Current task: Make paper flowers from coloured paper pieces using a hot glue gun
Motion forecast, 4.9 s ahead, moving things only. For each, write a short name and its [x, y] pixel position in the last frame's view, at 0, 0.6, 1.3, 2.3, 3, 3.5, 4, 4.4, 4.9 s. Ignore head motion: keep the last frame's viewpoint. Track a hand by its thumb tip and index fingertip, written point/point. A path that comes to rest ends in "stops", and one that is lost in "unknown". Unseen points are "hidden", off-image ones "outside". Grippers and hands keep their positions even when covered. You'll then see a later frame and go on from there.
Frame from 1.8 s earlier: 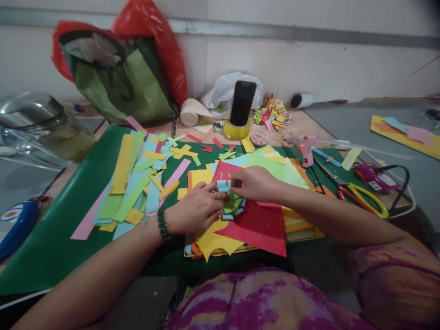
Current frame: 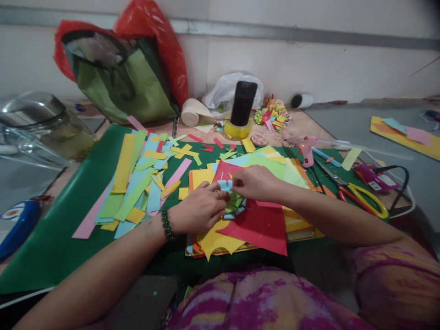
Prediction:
left hand: [226, 210]/[219, 213] [226, 209]/[221, 213] [228, 210]/[221, 215] [224, 212]/[215, 217] [221, 217]/[213, 219] [218, 200]/[209, 206] [211, 189]/[204, 198] [202, 175]/[198, 184] [195, 168]/[191, 179]
right hand: [235, 186]/[237, 188] [234, 186]/[236, 188] [233, 186]/[236, 188] [244, 190]/[237, 196] [232, 196]/[235, 200] [236, 190]/[231, 200] [236, 195]/[235, 201] [231, 196]/[234, 201] [237, 192]/[231, 199]

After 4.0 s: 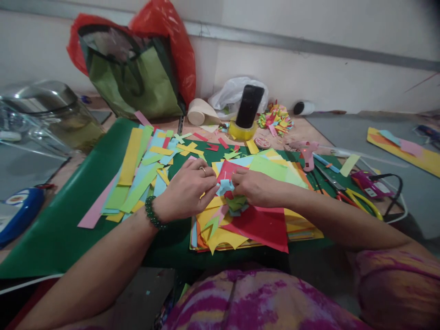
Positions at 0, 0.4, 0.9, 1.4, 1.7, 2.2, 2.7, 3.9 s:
left hand: [220, 185]/[211, 193] [211, 171]/[205, 180] [204, 163]/[199, 174] [199, 156]/[191, 169] [177, 139]/[180, 154] [89, 156]/[83, 167] unknown
right hand: [240, 193]/[239, 199] [236, 194]/[237, 199] [242, 191]/[235, 197] [271, 176]/[247, 182] [306, 208]/[286, 204] [299, 211]/[287, 204] [297, 212]/[284, 205] [283, 249]/[280, 249]

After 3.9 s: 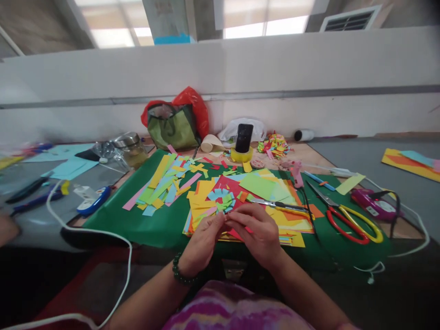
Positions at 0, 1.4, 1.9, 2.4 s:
left hand: [226, 212]/[238, 224] [216, 222]/[214, 218] [213, 202]/[215, 205] [213, 203]/[216, 210]

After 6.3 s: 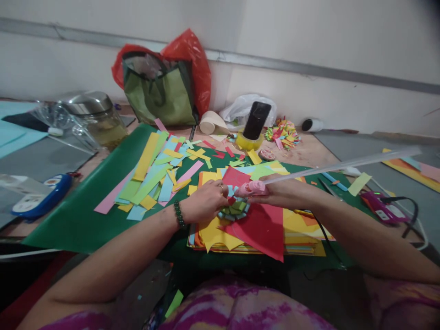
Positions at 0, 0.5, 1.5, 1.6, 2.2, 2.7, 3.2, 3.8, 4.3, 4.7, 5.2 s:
small green paper loop: [266, 196] [266, 196] [266, 196] [266, 196] [267, 196] [269, 189] [237, 197] stops

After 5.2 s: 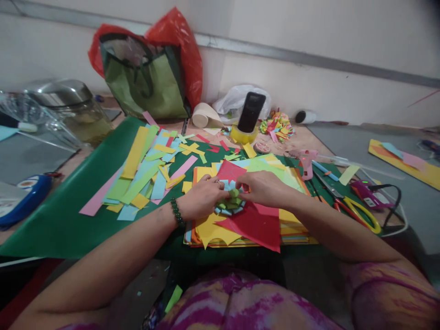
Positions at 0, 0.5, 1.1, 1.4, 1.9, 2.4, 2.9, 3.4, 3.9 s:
right hand: [242, 194]/[238, 190] [244, 190]/[238, 192] [244, 190]/[239, 193] [240, 189]/[237, 189] [240, 189]/[235, 193] [239, 191]/[234, 192] [239, 190]/[234, 191] [242, 178]/[241, 182] [244, 189]/[233, 190]

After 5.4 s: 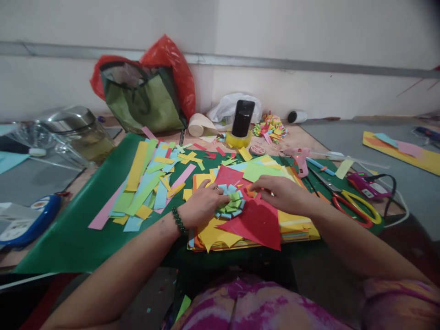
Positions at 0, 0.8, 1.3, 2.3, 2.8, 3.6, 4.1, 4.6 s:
pink hot glue gun: [300, 158] [300, 158] [300, 158] [300, 158] [295, 162] [281, 172] [254, 178] [255, 180]
left hand: [215, 204]/[226, 206] [212, 189]/[209, 184] [218, 190]/[219, 189] [222, 200]/[226, 202] [219, 203]/[227, 199] [235, 216]/[231, 208] [230, 208]/[230, 200] [227, 208]/[227, 202]
right hand: [261, 190]/[248, 193] [248, 205]/[245, 206] [246, 210]/[246, 214] [300, 175]/[302, 184] unknown

